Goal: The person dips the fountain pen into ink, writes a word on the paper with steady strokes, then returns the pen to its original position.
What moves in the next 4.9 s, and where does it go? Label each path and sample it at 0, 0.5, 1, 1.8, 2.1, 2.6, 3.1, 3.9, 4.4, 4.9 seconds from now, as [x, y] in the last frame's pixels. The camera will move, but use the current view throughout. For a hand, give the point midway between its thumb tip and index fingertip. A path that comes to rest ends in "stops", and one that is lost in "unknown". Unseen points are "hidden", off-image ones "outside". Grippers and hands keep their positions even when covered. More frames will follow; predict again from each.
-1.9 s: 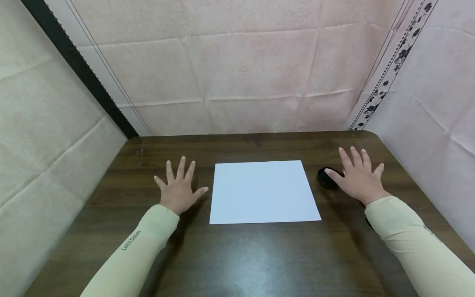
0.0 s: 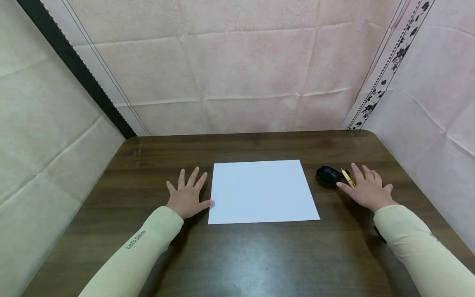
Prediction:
right hand: [343, 172] [344, 175] [344, 180] [350, 186] [351, 187] [352, 189] [353, 190] [352, 183] [353, 178] [352, 176]

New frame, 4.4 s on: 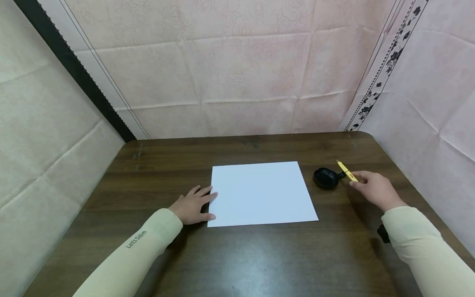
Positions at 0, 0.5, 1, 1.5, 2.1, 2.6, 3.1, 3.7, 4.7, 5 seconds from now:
right hand: [350, 178] [349, 177] [346, 177] [347, 176] [346, 176] [345, 176] [343, 176] stops

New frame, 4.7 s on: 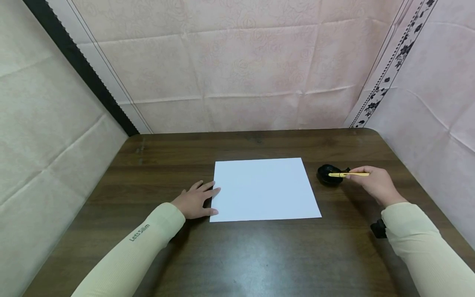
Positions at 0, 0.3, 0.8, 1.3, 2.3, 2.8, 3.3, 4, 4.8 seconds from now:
yellow fountain pen: [347, 174] [347, 174] [349, 174] [350, 173] [351, 164] [343, 160] [332, 160] [315, 160] [299, 162]
right hand: [346, 175] [344, 174] [347, 175] [348, 173] [349, 164] [340, 160] [330, 160] [313, 160] [299, 163]

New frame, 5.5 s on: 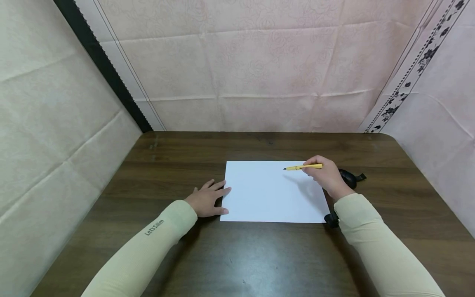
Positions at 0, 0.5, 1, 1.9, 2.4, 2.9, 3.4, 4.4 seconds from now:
yellow fountain pen: [304, 167] [295, 168] [287, 170] [277, 172] [273, 172] [272, 172] [272, 172] [277, 172]
right hand: [302, 168] [293, 169] [286, 170] [276, 172] [272, 173] [271, 173] [270, 173] [276, 172]

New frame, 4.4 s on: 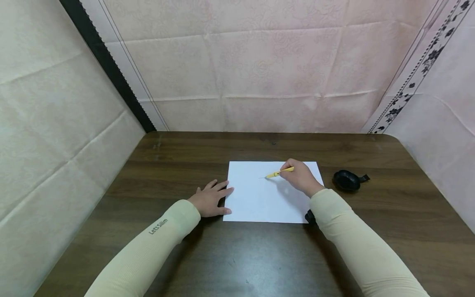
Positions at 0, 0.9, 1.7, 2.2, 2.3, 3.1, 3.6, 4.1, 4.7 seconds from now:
yellow fountain pen: [280, 172] [289, 173] [299, 172] [305, 172] [305, 172] [310, 173] [304, 169] [300, 166] [293, 163]
right hand: [279, 173] [289, 173] [298, 172] [304, 172] [305, 172] [309, 173] [304, 170] [299, 166] [293, 163]

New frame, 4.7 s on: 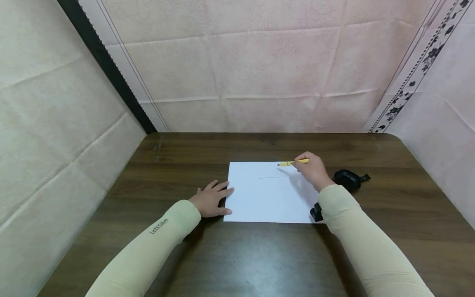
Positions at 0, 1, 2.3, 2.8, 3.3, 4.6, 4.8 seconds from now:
yellow fountain pen: [293, 163] [289, 162] [289, 163] [290, 166] [291, 168] [290, 173] [290, 174]
right hand: [293, 163] [289, 162] [289, 164] [290, 166] [290, 168] [290, 173] [289, 174]

